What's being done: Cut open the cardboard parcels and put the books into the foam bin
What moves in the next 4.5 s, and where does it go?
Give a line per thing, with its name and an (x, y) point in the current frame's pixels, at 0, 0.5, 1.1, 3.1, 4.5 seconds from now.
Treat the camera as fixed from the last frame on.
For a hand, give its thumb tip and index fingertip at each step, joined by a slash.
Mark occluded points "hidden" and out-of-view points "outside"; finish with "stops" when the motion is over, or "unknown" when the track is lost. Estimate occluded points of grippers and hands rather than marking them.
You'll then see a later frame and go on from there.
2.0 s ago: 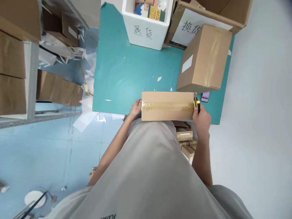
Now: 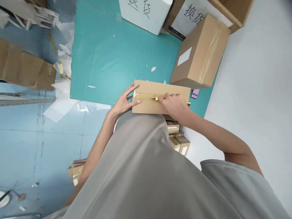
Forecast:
long brown cardboard parcel: (161, 98) (151, 96) (149, 96) (154, 82) (153, 87)
yellow and black utility knife: (159, 99) (151, 97) (162, 99) (186, 79) (188, 81)
left hand: (141, 103)/(138, 85) (130, 93)/(125, 79) (136, 90)/(129, 79) unknown
right hand: (163, 102)/(158, 96) (157, 101)/(150, 95) (169, 102)/(162, 98) (181, 79)/(183, 83) (180, 79)/(183, 81)

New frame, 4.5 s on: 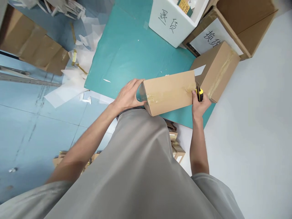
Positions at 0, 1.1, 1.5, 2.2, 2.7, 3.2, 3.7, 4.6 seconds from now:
long brown cardboard parcel: (169, 93) (169, 94) (170, 94) (169, 94) (168, 94) (168, 90) (159, 88) (159, 88)
yellow and black utility knife: (200, 94) (200, 93) (213, 96) (154, 114) (169, 124) (200, 99) (187, 110) (190, 103)
left hand: (146, 102)/(147, 81) (146, 98)/(146, 78) (147, 98)/(148, 84) (148, 97)/(147, 89) (146, 97)/(144, 85) (143, 95)/(139, 80) (153, 85)/(150, 67) (153, 84)/(148, 67)
right hand: (194, 91)/(195, 94) (194, 90)/(195, 93) (204, 97)/(201, 95) (153, 119)/(155, 105) (171, 128)/(169, 114) (195, 101)/(198, 94) (185, 112)/(185, 104) (189, 108)/(189, 101)

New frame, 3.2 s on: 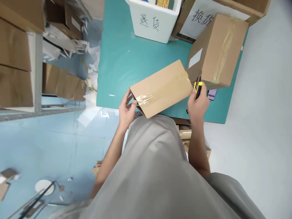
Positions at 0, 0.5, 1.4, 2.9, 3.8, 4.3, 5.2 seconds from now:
long brown cardboard parcel: (161, 89) (147, 89) (146, 90) (165, 90) (142, 85) (149, 87) (148, 82)
yellow and black utility knife: (199, 88) (182, 104) (181, 96) (187, 106) stops
paperback book with dark fantasy cover: hidden hidden hidden hidden (152, 80) (152, 80) (165, 90)
translucent white wrapping sheet: hidden hidden hidden hidden (152, 80) (152, 80) (167, 89)
left hand: (137, 101)/(131, 88) (144, 88)/(136, 73) (144, 88)/(134, 73) unknown
right hand: (194, 92)/(197, 83) (186, 107)/(186, 98) (188, 101)/(188, 93) (193, 88)/(194, 84) (171, 87)/(166, 89) (178, 80)/(177, 75) (175, 58)/(175, 64)

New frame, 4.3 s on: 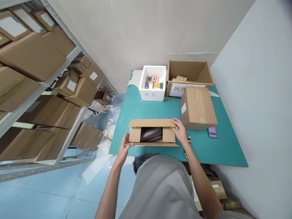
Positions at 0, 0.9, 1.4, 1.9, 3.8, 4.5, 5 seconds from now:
long brown cardboard parcel: (152, 133) (152, 128) (148, 127) (154, 127) (153, 141) stops
paperback book with dark fantasy cover: (151, 134) (159, 135) (165, 140) (184, 169) (213, 137) (188, 152) (191, 144)
translucent white wrapping sheet: (151, 134) (160, 134) (166, 138) (180, 173) hidden hidden hidden
left hand: (132, 142)/(127, 133) (152, 139)/(153, 129) (152, 139)/(154, 137) (146, 122)/(145, 121) unknown
right hand: (171, 125)/(171, 121) (167, 111)/(169, 114) (166, 111)/(168, 112) (167, 111)/(166, 114) (189, 134)/(186, 128) (177, 136)/(174, 124) (177, 125)/(174, 120)

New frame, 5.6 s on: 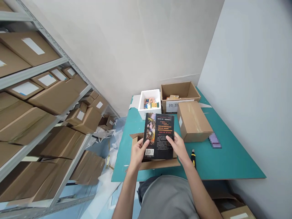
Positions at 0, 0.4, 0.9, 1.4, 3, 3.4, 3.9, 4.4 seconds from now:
paperback book with dark fantasy cover: (159, 136) (161, 132) (158, 138) (165, 130) (164, 159) (163, 141) (165, 135) (162, 135)
left hand: (150, 140)/(151, 138) (167, 153)/(166, 141) (151, 138)/(152, 138) (168, 149)/(165, 140) (136, 137)/(158, 132) (150, 148)/(157, 143) (162, 149)/(159, 134) (146, 138)/(147, 134)
right hand: (167, 136)/(166, 131) (163, 138)/(161, 135) (173, 134)/(169, 127) (162, 136)/(163, 132) (175, 138)/(164, 140) (173, 134)/(170, 130) (169, 139)/(166, 136) (173, 136)/(170, 131)

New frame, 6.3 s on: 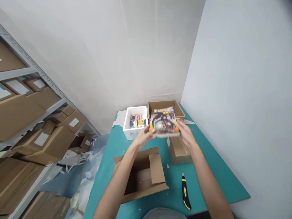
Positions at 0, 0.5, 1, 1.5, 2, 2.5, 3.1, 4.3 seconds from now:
long brown cardboard parcel: (139, 175) (139, 175) (138, 172) (138, 176) (138, 176) (138, 178) (137, 171) (140, 167)
paperback book with dark fantasy cover: (164, 122) (158, 115) stops
left hand: (157, 130)/(154, 123) (112, 162)/(111, 162) (117, 193)/(115, 191) (117, 184)/(108, 173) (95, 189)/(96, 188) (121, 202)/(119, 202) (117, 195)/(118, 194) (129, 201)/(131, 200)
right hand: (175, 122)/(173, 120) (166, 157)/(165, 154) unknown

